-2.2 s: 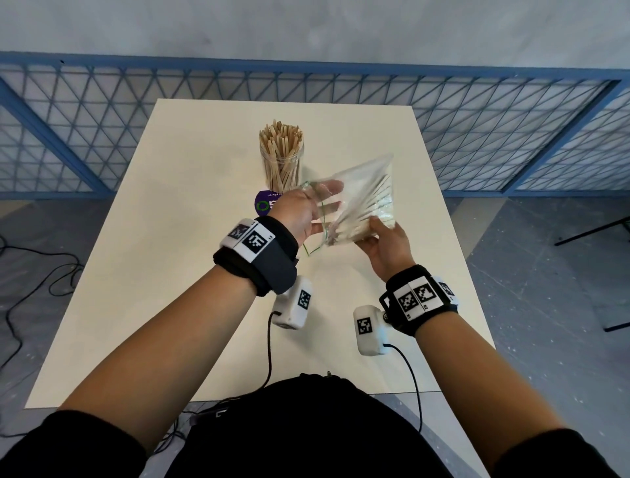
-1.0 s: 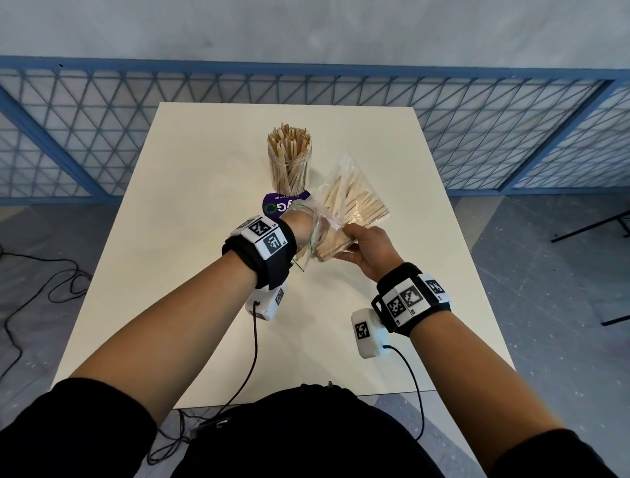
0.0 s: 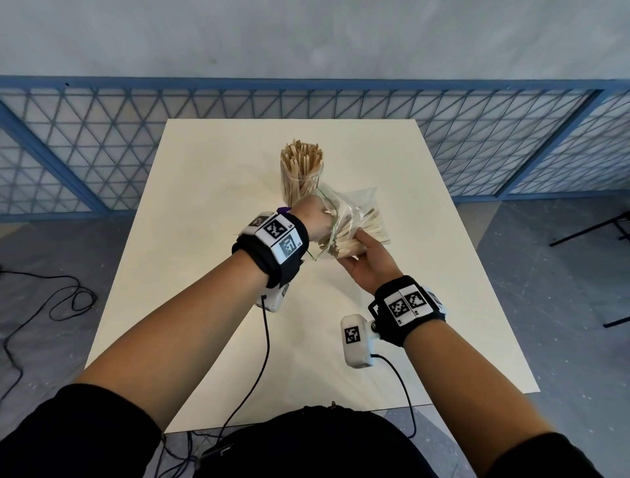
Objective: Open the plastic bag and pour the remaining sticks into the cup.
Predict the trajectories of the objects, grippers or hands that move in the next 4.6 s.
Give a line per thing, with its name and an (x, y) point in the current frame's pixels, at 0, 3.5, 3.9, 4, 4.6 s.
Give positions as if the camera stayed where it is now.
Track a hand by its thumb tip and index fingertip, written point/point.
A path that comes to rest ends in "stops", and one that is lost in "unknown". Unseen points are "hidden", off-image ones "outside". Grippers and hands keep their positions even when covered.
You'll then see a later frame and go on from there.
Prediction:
clear plastic zip bag: (348, 221) (363, 219) stops
right hand: (351, 230)/(342, 233) (358, 224)/(353, 223) (362, 223)/(359, 223) (359, 221)/(355, 220) (361, 225)/(358, 227)

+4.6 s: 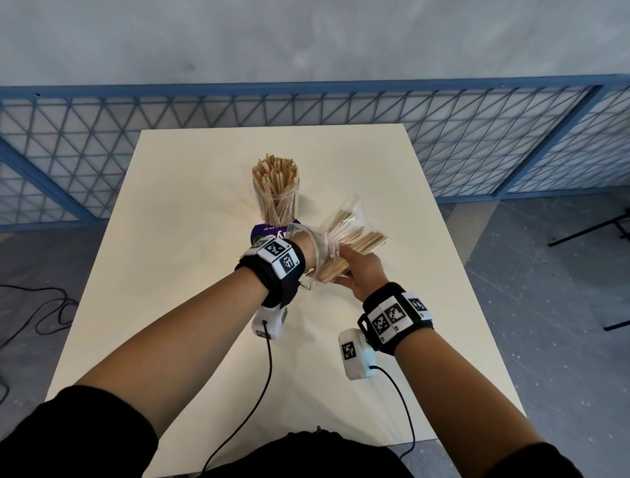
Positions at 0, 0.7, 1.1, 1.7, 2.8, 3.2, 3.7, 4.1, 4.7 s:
clear plastic zip bag: (343, 242) (374, 221) (368, 214) (350, 212) (347, 205) (345, 205) (345, 191) (342, 190) (342, 214)
bunch of wooden sticks: (338, 226) (322, 231) (267, 162) (266, 137) (267, 151) (272, 155) hidden hidden hidden
bunch of wooden sticks: (353, 254) (386, 241) (382, 233) (364, 226) (361, 220) (359, 219) (358, 208) (353, 205) (346, 212)
left hand: (310, 260)/(314, 257) (317, 232)/(314, 250) (274, 170)/(282, 170) (279, 149)/(281, 143) (273, 140)/(278, 146) (275, 150)/(274, 130) (287, 174)/(286, 158) (305, 207)/(318, 204) (309, 234)/(314, 229)
right hand: (336, 249)/(334, 249) (377, 230)/(376, 235) (372, 223)/(373, 226) (356, 216)/(355, 219) (353, 210)/(352, 212) (351, 210)/(351, 210) (362, 197)/(355, 199) (344, 212)/(342, 200) (332, 226)/(344, 227)

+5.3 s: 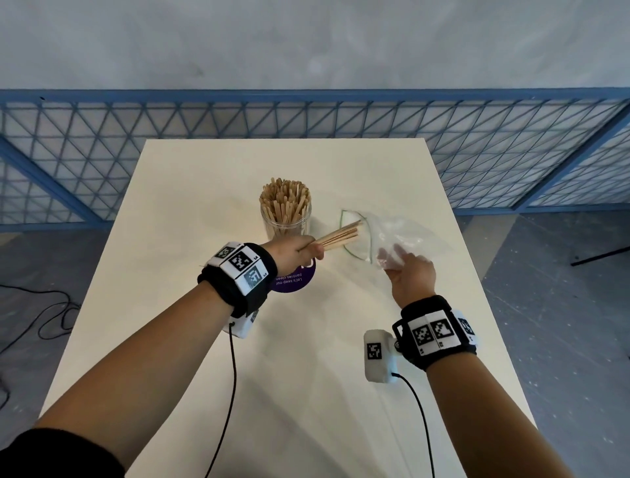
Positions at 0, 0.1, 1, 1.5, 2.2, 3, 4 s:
clear plastic zip bag: (389, 239) (392, 237) (369, 250) (368, 252) (367, 252) (379, 236) (436, 397)
bunch of wooden sticks: (328, 239) (316, 212) (263, 156) (274, 168) (288, 183) hidden hidden
left hand: (320, 242)/(319, 256) (309, 229)/(314, 236) (281, 165)/(280, 165) (287, 162)/(281, 168) (289, 164)/(293, 151) (338, 215)/(349, 241) (389, 356)/(414, 310)
right hand: (406, 247)/(408, 250) (406, 243)/(411, 248) (376, 259)/(381, 251) (375, 260)/(383, 252) (374, 257)/(383, 251) (381, 265)/(400, 254) (503, 410)/(506, 402)

